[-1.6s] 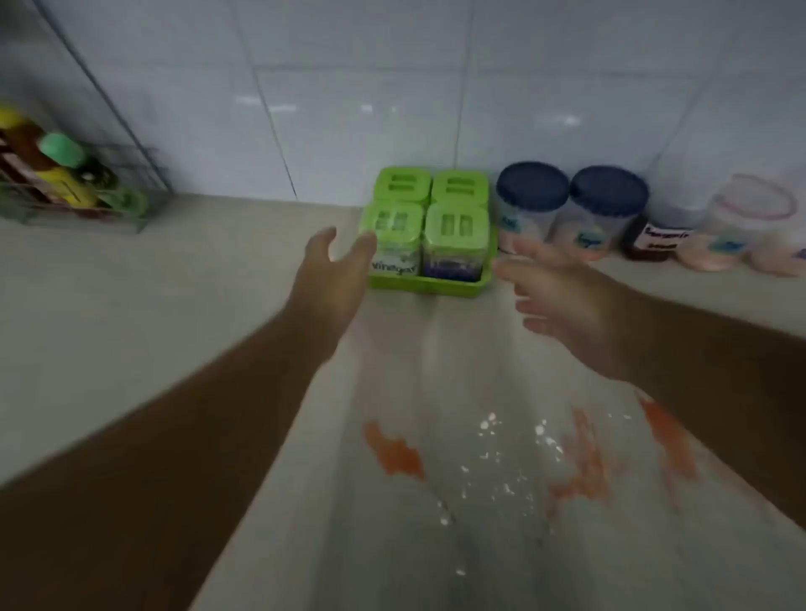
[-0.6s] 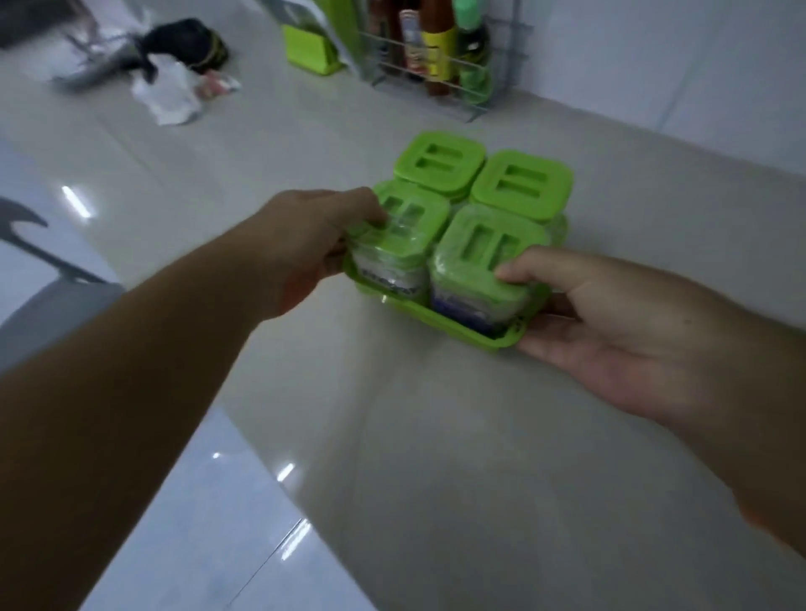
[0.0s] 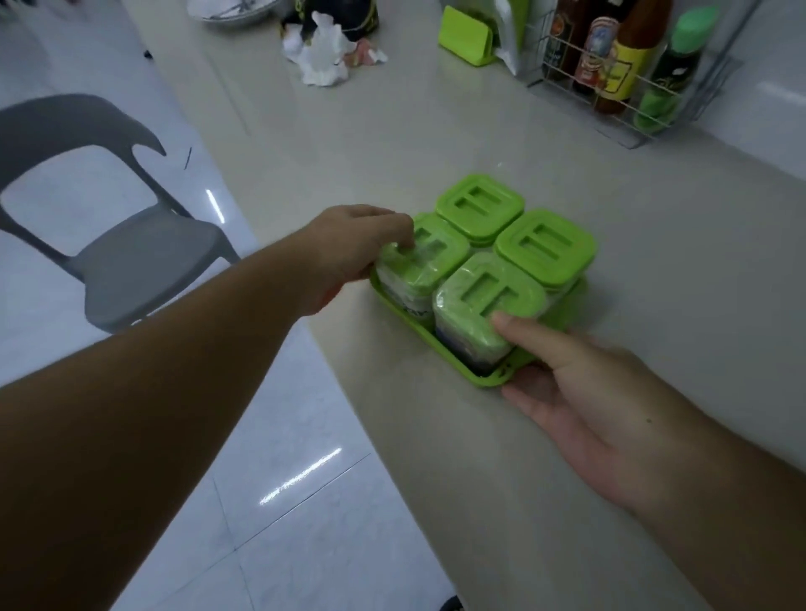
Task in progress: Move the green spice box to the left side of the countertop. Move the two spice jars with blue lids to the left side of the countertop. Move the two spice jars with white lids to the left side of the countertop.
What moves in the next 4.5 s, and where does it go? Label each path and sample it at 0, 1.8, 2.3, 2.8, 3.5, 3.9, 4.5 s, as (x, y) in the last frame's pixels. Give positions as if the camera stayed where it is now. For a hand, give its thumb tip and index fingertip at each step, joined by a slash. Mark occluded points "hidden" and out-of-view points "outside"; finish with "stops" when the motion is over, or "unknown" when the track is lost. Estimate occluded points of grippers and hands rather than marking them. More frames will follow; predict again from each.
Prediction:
green spice box: (479, 277) (454, 311) stops
sugar jar with blue lid: hidden hidden (738, 248) outside stops

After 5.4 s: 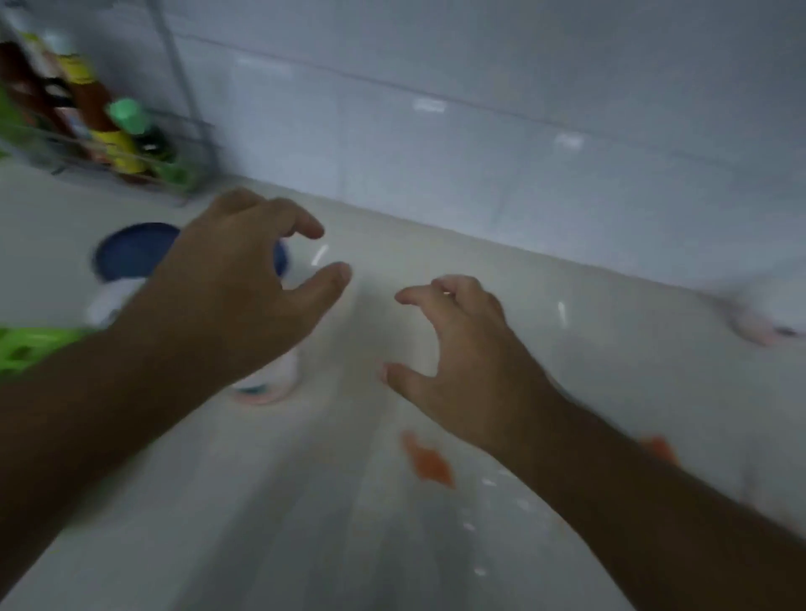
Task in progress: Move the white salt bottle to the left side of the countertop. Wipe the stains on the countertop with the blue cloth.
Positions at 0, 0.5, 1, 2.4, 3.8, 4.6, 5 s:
white salt bottle: (768, 312) (768, 312) (744, 308) (196, 351) stops
left hand: (353, 265)/(321, 234) outside/(776, 286) (709, 332)/(662, 292) (539, 554)/(524, 469) outside outside outside
right hand: (375, 367)/(393, 289) outside (802, 316)/outside (658, 576)/(652, 497) outside outside outside

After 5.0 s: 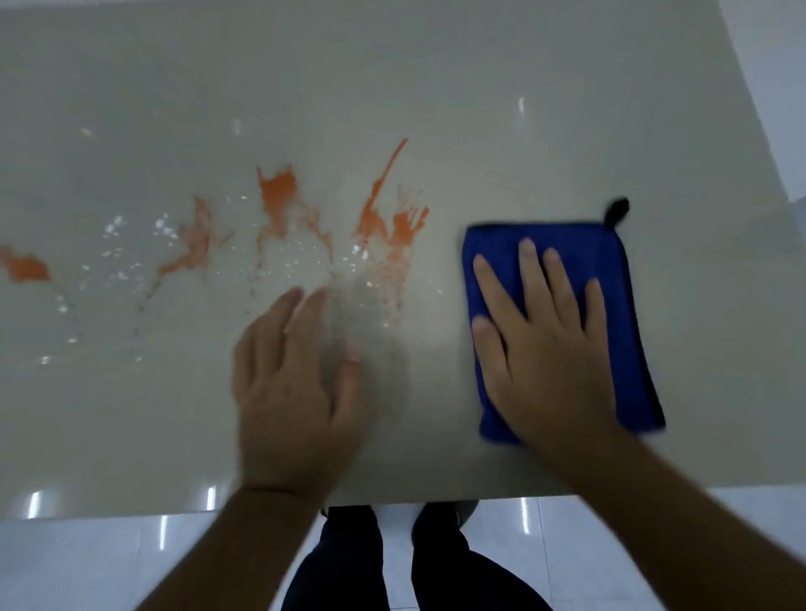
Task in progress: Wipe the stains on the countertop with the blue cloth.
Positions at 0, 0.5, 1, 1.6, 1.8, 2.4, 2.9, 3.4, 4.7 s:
blue cloth: (558, 330) (495, 173) (485, 330) (452, 341) (445, 299) (402, 290) (382, 195) (362, 356) (300, 174)
left hand: (342, 356)/(309, 296) (308, 350)/(274, 297) (306, 350)/(272, 298) (307, 351)/(271, 297) (308, 347)/(273, 296) (271, 359)/(250, 305) (250, 355)/(227, 299) (248, 355)/(223, 299) (136, 379)/(100, 324)
right hand: (486, 324)/(493, 265) (433, 161)/(442, 117) (414, 328)/(422, 268) (387, 342)/(397, 282) (379, 292)/(388, 241) (333, 285)/(345, 228) (317, 182)/(338, 135) (304, 350)/(321, 288) (238, 173)/(257, 126)

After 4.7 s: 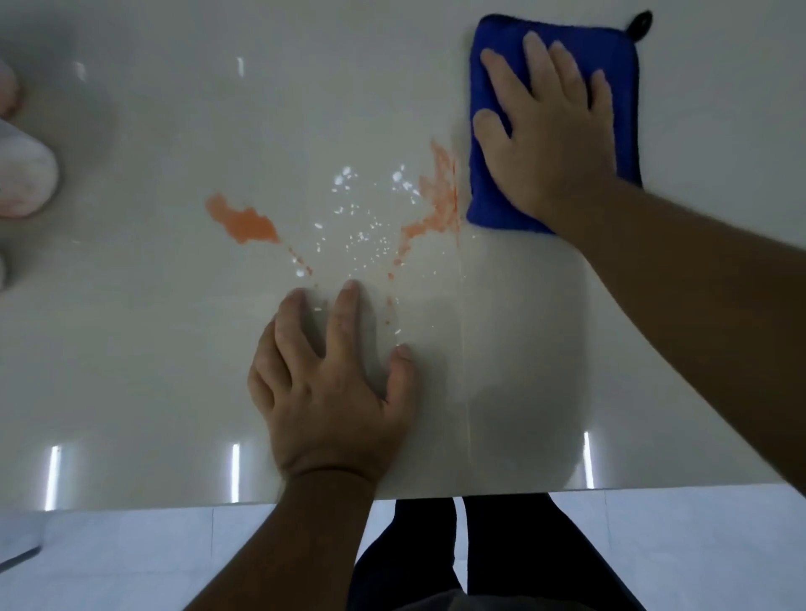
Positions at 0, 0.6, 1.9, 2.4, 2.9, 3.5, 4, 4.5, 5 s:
blue cloth: (555, 123) (531, 174) (462, 342) (425, 149) (372, 299) (336, 349) (302, 151) (289, 265) (255, 305)
left hand: (395, 353)/(344, 292) (394, 353)/(343, 292) (274, 322)/(214, 261) (277, 324)/(219, 266) (164, 309)/(117, 244) (171, 308)/(120, 239) (174, 308)/(124, 239) (127, 317)/(94, 248) (130, 317)/(97, 248)
right hand: (487, 119)/(499, 62) (461, 166)/(472, 104) (396, 338)/(405, 264) (360, 142)/(372, 81) (305, 296)/(317, 216) (274, 348)/(290, 272) (228, 151)/(243, 90) (211, 256)/(228, 187) (186, 312)/(194, 242)

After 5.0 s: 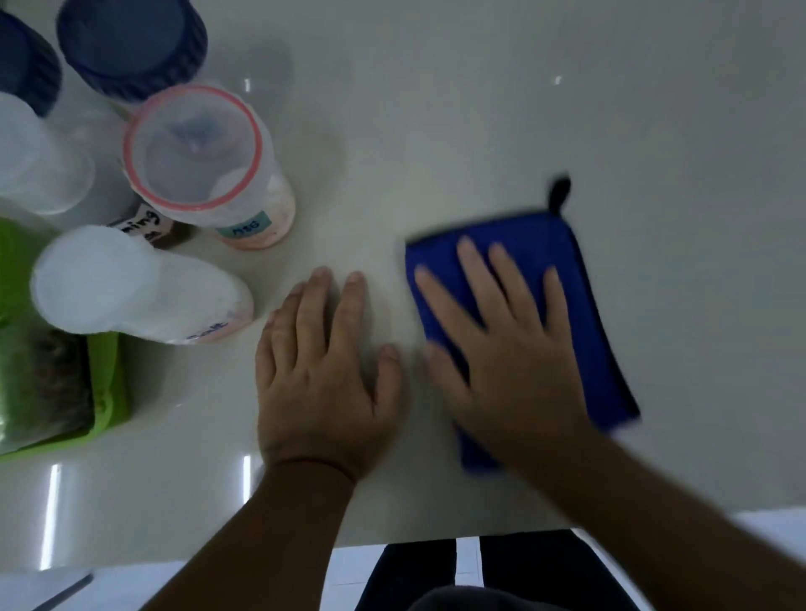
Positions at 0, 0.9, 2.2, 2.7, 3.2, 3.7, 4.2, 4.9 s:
blue cloth: (516, 335) (539, 422) (480, 166) (532, 401) (489, 229) (517, 217) (513, 389) (564, 382)
left hand: (379, 349)/(342, 279) (379, 347)/(342, 279) (353, 349)/(331, 280) (350, 348)/(329, 279) (349, 349)/(330, 280) (361, 343)/(330, 279) (344, 352)/(326, 286) (348, 352)/(316, 291)
right hand: (434, 343)/(437, 273) (461, 425)/(449, 359) (407, 188)/(411, 126) (434, 406)/(458, 319) (403, 251)/(417, 173) (424, 227)/(440, 154) (422, 419)/(421, 335) (482, 400)/(482, 321)

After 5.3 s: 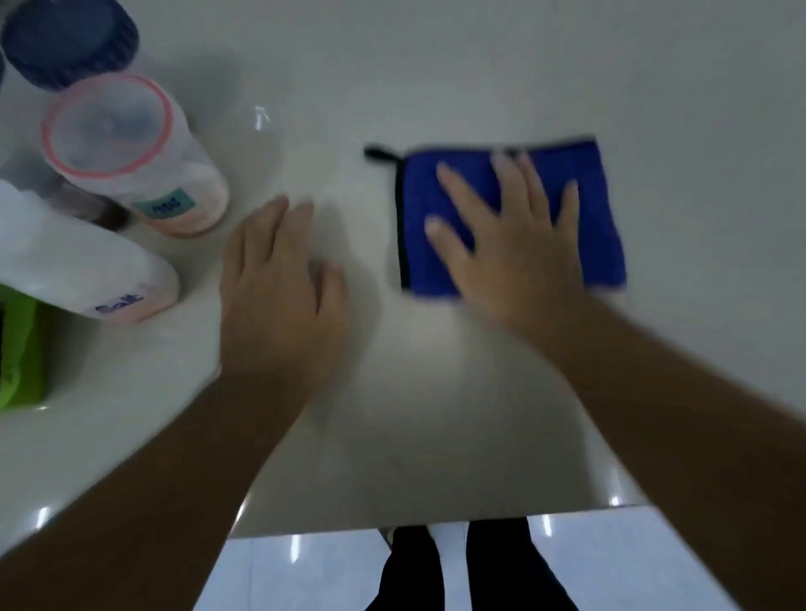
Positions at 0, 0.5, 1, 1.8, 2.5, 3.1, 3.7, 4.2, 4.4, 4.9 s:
blue cloth: (509, 219) (582, 373) (567, 97) (596, 11) outside outside (643, 234) (670, 231) (737, 316) (804, 186)
left hand: (326, 265)/(300, 206) (397, 216)/(367, 171) (404, 213)/(375, 168) (505, 97)/(462, 55) (503, 93)/(461, 51) (479, 94)/(445, 55) (505, 222)/(467, 177) (503, 228)/(467, 183) (522, 217)/(482, 172) (685, 232)/(644, 177)
right hand: (438, 223)/(451, 168) (492, 400)/(508, 323) (498, 103)/(515, 54) (534, 10)/outside (525, 0)/outside (467, 1)/outside (571, 250)/(565, 195) (602, 247)/(609, 183) (666, 332)/(663, 267) (756, 197)/(744, 147)

